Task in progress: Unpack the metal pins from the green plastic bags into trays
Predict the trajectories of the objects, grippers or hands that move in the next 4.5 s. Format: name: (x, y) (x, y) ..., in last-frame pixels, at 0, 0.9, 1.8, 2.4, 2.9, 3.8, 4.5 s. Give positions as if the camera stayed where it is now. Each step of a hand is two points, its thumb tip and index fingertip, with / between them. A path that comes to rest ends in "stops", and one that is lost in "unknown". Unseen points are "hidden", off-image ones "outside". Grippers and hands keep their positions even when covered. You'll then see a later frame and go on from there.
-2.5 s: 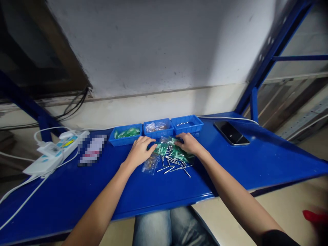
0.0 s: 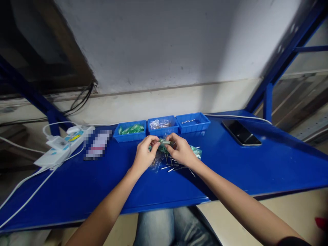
left hand: (159, 144)/(159, 143) (160, 146)/(162, 142) (155, 143)/(160, 143) (159, 145)/(161, 143) (161, 146)/(158, 146) (156, 141)/(156, 135) (156, 139)/(160, 141)

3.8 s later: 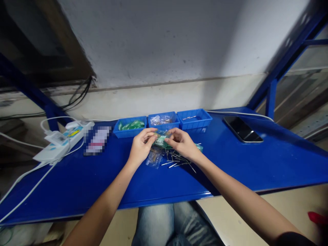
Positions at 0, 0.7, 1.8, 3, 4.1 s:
small green plastic bag: (161, 139) (163, 138) (159, 138) (138, 123) (136, 124)
left hand: (157, 136)/(156, 130) (157, 134)/(161, 136) (153, 132)/(158, 136) (140, 125)/(140, 122) (168, 141)/(167, 136)
right hand: (165, 139)/(168, 136) (170, 140)/(169, 139) (170, 140)/(164, 140) (173, 133)/(170, 135) (188, 129)/(181, 123)

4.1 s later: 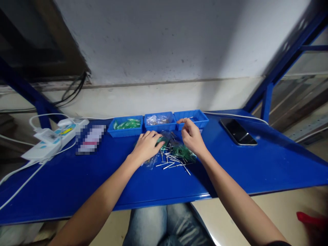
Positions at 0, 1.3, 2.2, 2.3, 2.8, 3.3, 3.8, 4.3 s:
small clear bag of pins: (167, 138) (164, 131) (164, 132) (164, 131) (164, 131) (164, 132) (166, 132) (165, 135)
left hand: (163, 142)/(163, 137) (160, 130)/(163, 132) (161, 133)/(161, 133) (161, 133)/(161, 135) (162, 134)/(163, 137) (163, 136)/(163, 137) (161, 138)/(163, 137) (160, 136)/(163, 135)
right hand: (184, 131)/(177, 124) (171, 135)/(168, 135) (167, 134)/(167, 136) (165, 135)/(165, 138) (166, 135)/(166, 136) (167, 133)/(167, 135) (167, 133)/(168, 135) (169, 134)/(167, 130)

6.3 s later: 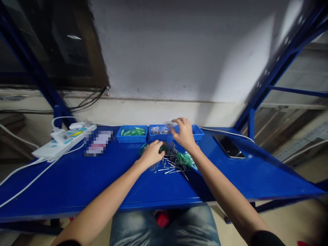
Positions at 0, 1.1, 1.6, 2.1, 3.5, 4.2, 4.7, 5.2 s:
small clear bag of pins: hidden (162, 142) (165, 143) (163, 142) (167, 139) (167, 138) (168, 138) (167, 141)
left hand: (164, 152)/(166, 146) (160, 140)/(161, 139) (161, 142)/(165, 142) (162, 139)/(164, 143) (165, 142)/(165, 144) (165, 141)/(165, 139) stops
right hand: (175, 128)/(174, 125) (168, 142)/(165, 142) (168, 139)/(166, 146) (168, 144)/(163, 141) (168, 142)/(169, 145) (170, 138)/(171, 142) stops

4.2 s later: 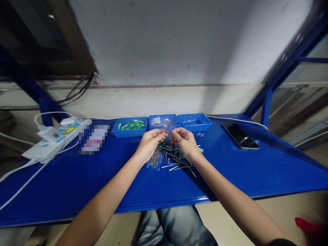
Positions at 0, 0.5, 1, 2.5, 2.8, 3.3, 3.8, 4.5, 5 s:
small clear bag of pins: (169, 131) (170, 131) (169, 134) (169, 129) (169, 139) (168, 135) (170, 136) (163, 124) hidden
left hand: (166, 134)/(166, 132) (167, 134)/(168, 135) (166, 135)/(167, 133) (167, 135)/(165, 132) (165, 137)/(166, 137) (166, 133)/(168, 136) (164, 136)/(165, 137) (153, 155)/(153, 146) (154, 148)/(158, 145)
right hand: (172, 130)/(173, 135) (171, 131)/(174, 135) (172, 132)/(173, 134) (172, 134)/(172, 132) (174, 134)/(172, 133) (173, 138)/(169, 136) (174, 129)/(173, 129) (171, 126)/(169, 122) (161, 153)/(157, 151)

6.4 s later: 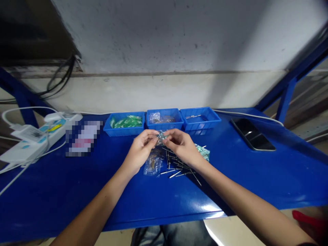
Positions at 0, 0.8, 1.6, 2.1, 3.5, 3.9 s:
small clear bag of pins: (161, 138) (162, 135) (162, 137) (161, 140) (166, 119) (166, 119)
left hand: (159, 138)/(159, 135) (164, 143)/(163, 145) (161, 142)/(160, 143) (156, 141)/(158, 141) (159, 112)/(161, 106) (157, 153)/(156, 147)
right hand: (163, 140)/(164, 136) (165, 136)/(166, 140) (165, 139)/(165, 141) (170, 130)/(166, 138) (176, 131)/(172, 132) (170, 136)/(169, 138)

